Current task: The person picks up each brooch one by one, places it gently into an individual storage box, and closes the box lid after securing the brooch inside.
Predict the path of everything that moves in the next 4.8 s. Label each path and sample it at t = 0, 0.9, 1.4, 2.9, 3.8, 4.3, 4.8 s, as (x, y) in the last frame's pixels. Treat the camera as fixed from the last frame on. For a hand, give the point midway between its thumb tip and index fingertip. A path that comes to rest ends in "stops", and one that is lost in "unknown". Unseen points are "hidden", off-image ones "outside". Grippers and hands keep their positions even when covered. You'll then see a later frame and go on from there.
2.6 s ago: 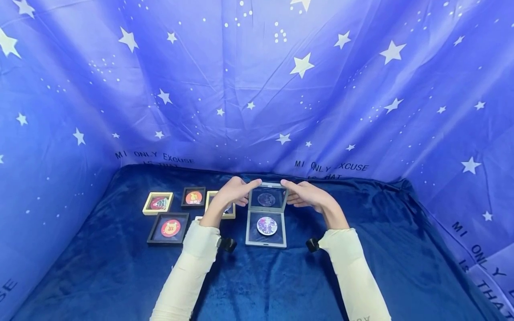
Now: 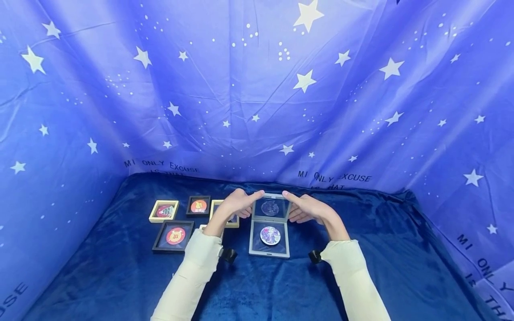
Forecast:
left hand: (265, 202) (265, 208) (264, 215) (262, 238) (261, 245) stops
right hand: (291, 204) (291, 208) (291, 217) (289, 238) (288, 242) stops

